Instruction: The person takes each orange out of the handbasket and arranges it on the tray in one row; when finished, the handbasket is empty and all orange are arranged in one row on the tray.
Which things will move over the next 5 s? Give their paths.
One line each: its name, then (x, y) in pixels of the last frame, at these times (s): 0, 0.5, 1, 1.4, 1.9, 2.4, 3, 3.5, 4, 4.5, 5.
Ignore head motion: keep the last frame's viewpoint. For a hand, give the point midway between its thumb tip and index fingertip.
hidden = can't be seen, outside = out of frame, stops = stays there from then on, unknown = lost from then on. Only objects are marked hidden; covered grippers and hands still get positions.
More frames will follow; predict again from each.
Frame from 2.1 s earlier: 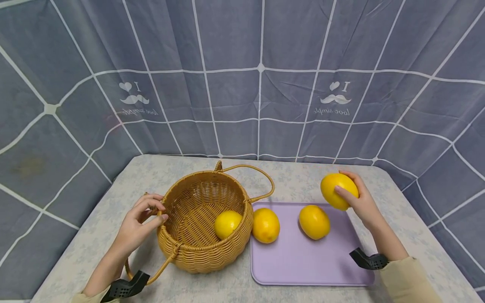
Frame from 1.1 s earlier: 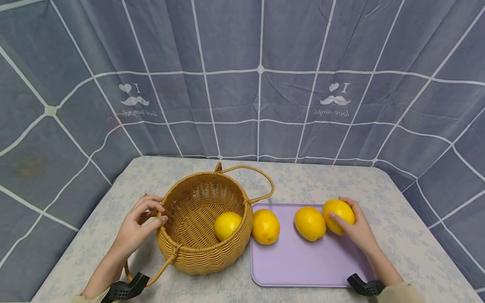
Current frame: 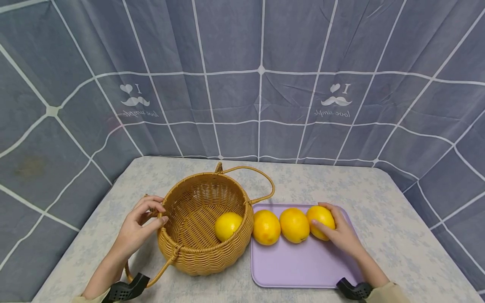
orange: (321, 222) (322, 226) (321, 227) (323, 226) (324, 225) (326, 223) (329, 222) (330, 224) (331, 225) stops
right hand: (316, 213) (314, 220) (313, 227) (313, 225) (314, 224) (314, 222) (321, 219) (322, 220) (320, 218) (293, 185) (240, 175)

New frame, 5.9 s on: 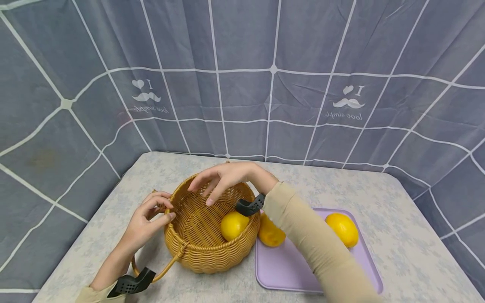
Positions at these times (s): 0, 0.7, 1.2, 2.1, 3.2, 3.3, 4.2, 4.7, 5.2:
orange: (235, 226) (235, 226) (235, 226) (224, 238) (213, 241) (206, 241) (206, 242) (207, 240) (209, 239)
right hand: (195, 196) (198, 213) (203, 219) (210, 228) (210, 235) (209, 234) stops

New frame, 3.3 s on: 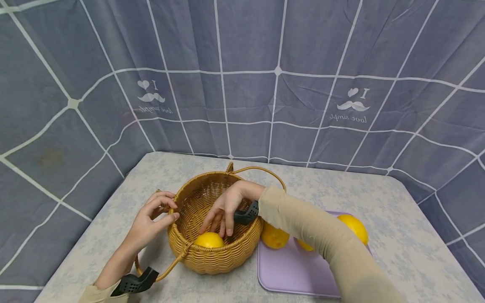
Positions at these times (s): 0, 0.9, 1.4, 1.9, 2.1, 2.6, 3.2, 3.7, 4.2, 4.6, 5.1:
orange: (209, 242) (209, 243) (210, 241) (212, 239) (215, 239) (219, 238) (221, 237) (219, 234) (217, 233) (210, 225) (225, 195)
right hand: (212, 235) (210, 233) (208, 232) (209, 233) (210, 234) (213, 236) (214, 236) (213, 233) (211, 230) (207, 218) (223, 191)

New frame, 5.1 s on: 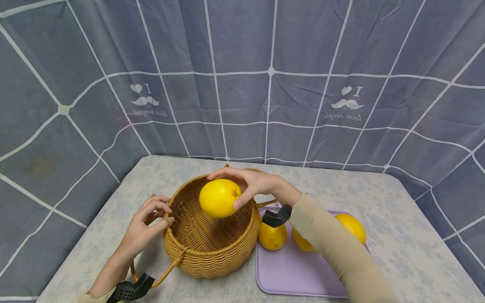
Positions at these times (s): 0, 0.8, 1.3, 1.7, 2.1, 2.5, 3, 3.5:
orange: (349, 231) (349, 231) (349, 231) (349, 231) (349, 231) (344, 231) (334, 235) hidden
orange: (220, 198) (300, 192) (353, 197) (373, 208) (376, 217) (373, 221) (364, 230) hidden
right hand: (218, 193) (300, 190) (353, 196) (372, 207) (374, 215) (370, 219) (361, 228) unknown

